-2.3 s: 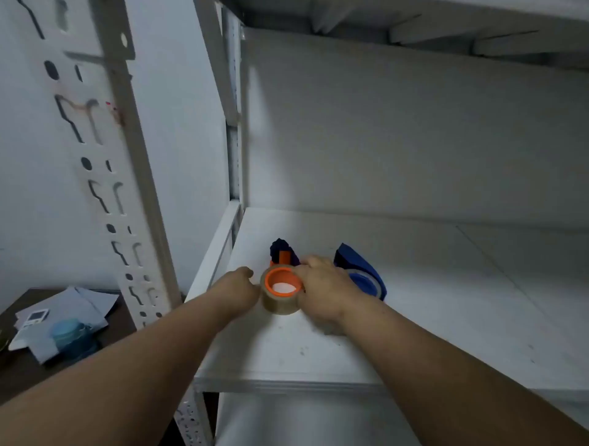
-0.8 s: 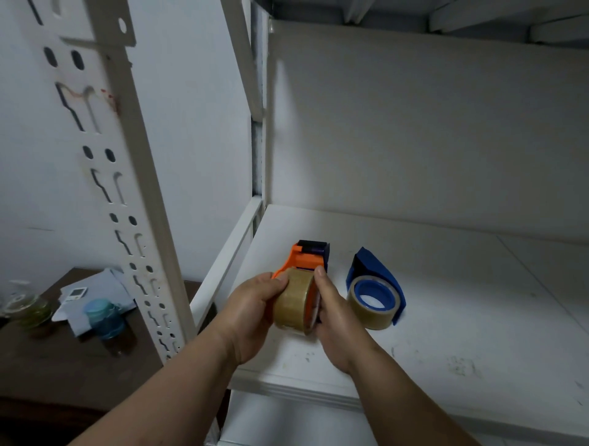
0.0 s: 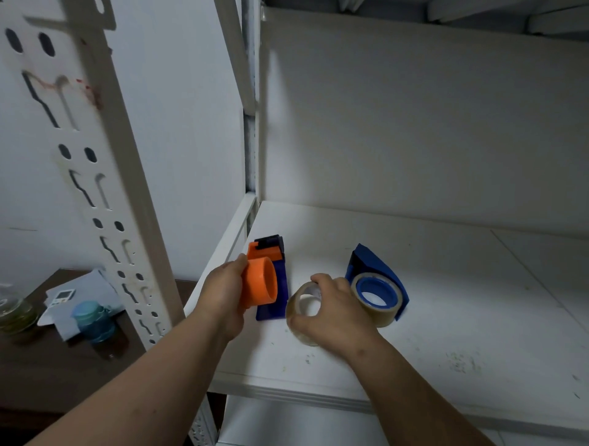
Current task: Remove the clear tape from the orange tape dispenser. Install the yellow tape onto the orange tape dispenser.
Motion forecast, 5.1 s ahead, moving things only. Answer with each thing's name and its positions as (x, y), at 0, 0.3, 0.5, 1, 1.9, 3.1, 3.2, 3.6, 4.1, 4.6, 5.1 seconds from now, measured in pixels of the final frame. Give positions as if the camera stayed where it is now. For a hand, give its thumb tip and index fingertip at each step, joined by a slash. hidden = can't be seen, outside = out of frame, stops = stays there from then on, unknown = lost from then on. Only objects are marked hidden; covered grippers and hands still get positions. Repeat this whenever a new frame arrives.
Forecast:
orange and navy tape dispenser: (265, 276) (279, 284) (274, 274) (276, 245) outside outside outside outside outside outside outside
clear brownish tape roll: (307, 314) (318, 310) (312, 307) (311, 293) stops
left hand: (247, 254)/(253, 260) (272, 265)/(275, 269) (264, 258)/(268, 262) (265, 236)/(270, 239) outside outside outside outside outside outside outside
right hand: (289, 314)/(309, 274) (300, 307)/(320, 274) (298, 318)/(314, 275) (312, 285)/(316, 266) outside outside outside outside outside outside outside

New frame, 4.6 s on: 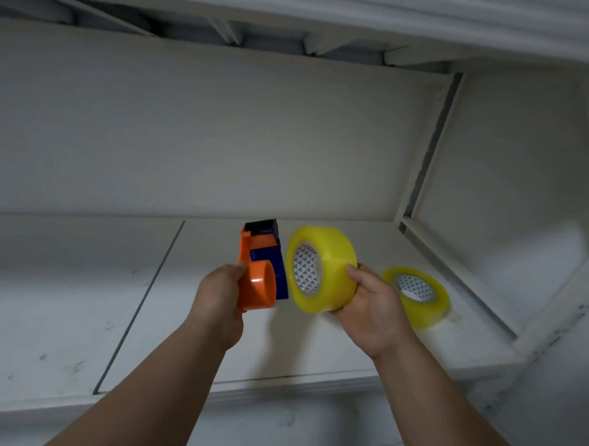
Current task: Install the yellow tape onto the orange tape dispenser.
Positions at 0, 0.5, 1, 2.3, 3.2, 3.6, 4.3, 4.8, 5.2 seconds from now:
orange and navy tape dispenser: (261, 267) (224, 265) (93, 243) outside outside outside outside outside outside
yellow tape roll: (320, 269) (262, 281) (116, 301) outside outside outside outside outside outside
left hand: (245, 264)/(247, 262) (215, 279)/(226, 278) (58, 285)/(109, 278) outside outside outside outside outside outside
right hand: (343, 266)/(329, 260) (252, 306)/(263, 290) (53, 360)/(87, 321) outside outside outside outside outside outside

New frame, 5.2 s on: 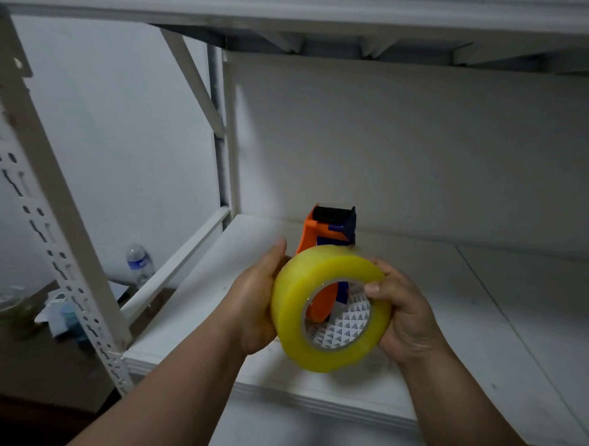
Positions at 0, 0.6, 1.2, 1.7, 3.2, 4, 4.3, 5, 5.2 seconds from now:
orange and navy tape dispenser: (325, 239) (363, 237) (363, 238) (279, 228) (217, 264) (204, 264) (209, 260) stops
yellow tape roll: (330, 308) (369, 307) (343, 298) (254, 282) (193, 316) (196, 311) (194, 308) (201, 307) (199, 308)
left hand: (291, 238)/(311, 260) (339, 253)/(362, 253) (357, 268)/(369, 279) (262, 255)/(274, 272) (199, 312)/(217, 271) (206, 283)/(204, 263) (200, 271)/(206, 273) (207, 259)/(211, 268) (206, 263)/(212, 268)
right hand: (361, 293)/(339, 260) (398, 271)/(386, 250) (368, 272)/(370, 261) (300, 256)/(295, 258) (218, 271)/(219, 279) (222, 255)/(225, 263) (221, 245)/(221, 254) (221, 242)/(222, 254) (219, 238)/(219, 251)

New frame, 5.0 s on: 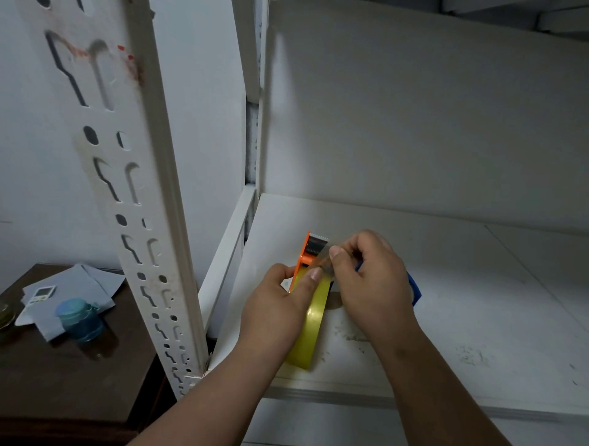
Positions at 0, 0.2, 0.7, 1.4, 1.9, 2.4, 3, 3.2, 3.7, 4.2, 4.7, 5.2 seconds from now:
left hand: (313, 263)/(304, 270) (311, 268)/(306, 269) (302, 268)/(301, 269) (307, 266)/(300, 274) (316, 275)/(300, 288) (319, 273)/(297, 288) (317, 270)/(295, 287) (322, 269)/(294, 286) (327, 275)/(295, 284) (317, 274)/(292, 285) (309, 262)/(289, 286) (302, 263)/(294, 293)
right hand: (336, 243)/(341, 258) (335, 239)/(339, 255) (341, 246)/(348, 257) (322, 233)/(327, 240) (311, 233)/(313, 236) (299, 230)/(301, 236) (309, 232)/(309, 238) (319, 230)/(320, 236) (339, 234)/(340, 241) (335, 230)/(336, 240) (333, 231)/(341, 247) (318, 216)/(322, 230)

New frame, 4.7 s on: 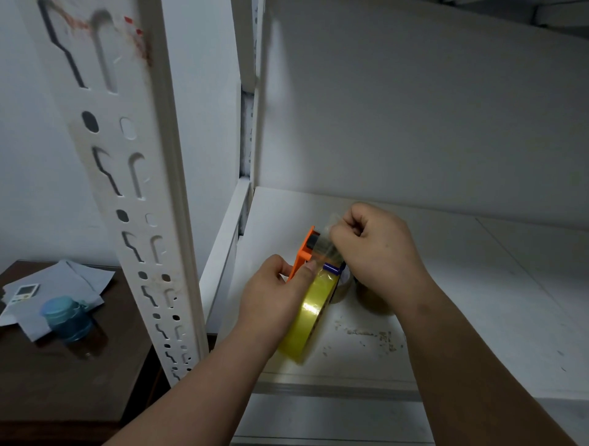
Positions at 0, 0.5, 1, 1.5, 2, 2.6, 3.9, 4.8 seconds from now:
orange and navy tape dispenser: (316, 257) (317, 259) (323, 257) (323, 258) (321, 259) (319, 262) (304, 271) (302, 274)
yellow tape roll: (309, 312) (307, 311) (308, 305) (308, 304) (305, 304) (304, 305) (293, 310) (294, 313)
left hand: (312, 257)/(292, 282) (305, 258)/(298, 289) (315, 270)/(312, 281) (319, 262)/(306, 282) (317, 271)/(305, 277) (323, 268)/(295, 284) (295, 278)/(292, 289) (292, 280)/(290, 295)
right hand: (338, 225)/(347, 241) (322, 210)/(326, 224) (335, 208)/(337, 219) (339, 192)/(342, 205) (341, 184)/(342, 199) (346, 176)/(344, 192) (348, 185)/(347, 196) (344, 203)/(343, 217)

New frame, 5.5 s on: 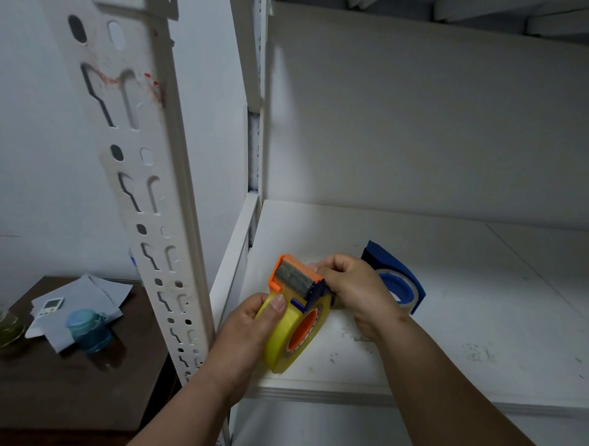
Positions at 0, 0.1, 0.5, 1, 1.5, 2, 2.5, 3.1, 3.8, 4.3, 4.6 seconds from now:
orange and navy tape dispenser: (297, 294) (297, 295) (300, 291) (296, 285) (291, 290) (294, 290) (296, 284) (296, 279) (293, 273) (293, 260) (311, 258)
yellow tape roll: (294, 327) (294, 328) (298, 324) (290, 317) (290, 323) (292, 323) (293, 318) (295, 314) (295, 303) (302, 301) (321, 306)
left hand: (283, 294)/(294, 298) (283, 293)/(293, 297) (287, 291)/(295, 296) (293, 296)/(294, 294) (294, 293)/(301, 290) (296, 289)/(301, 293) (295, 283)/(302, 288) (297, 277)/(301, 288) (287, 268)/(298, 282) (286, 257)/(300, 273) (304, 263)/(316, 270)
right hand: (307, 262)/(309, 273) (307, 263)/(310, 271) (319, 269)/(307, 268) (326, 251)/(296, 250) (296, 276)/(282, 250) (302, 273)/(290, 250) (306, 260)/(293, 245) (303, 256)/(297, 240) (341, 263)/(331, 257) (358, 294)/(335, 263) (356, 260)/(342, 251)

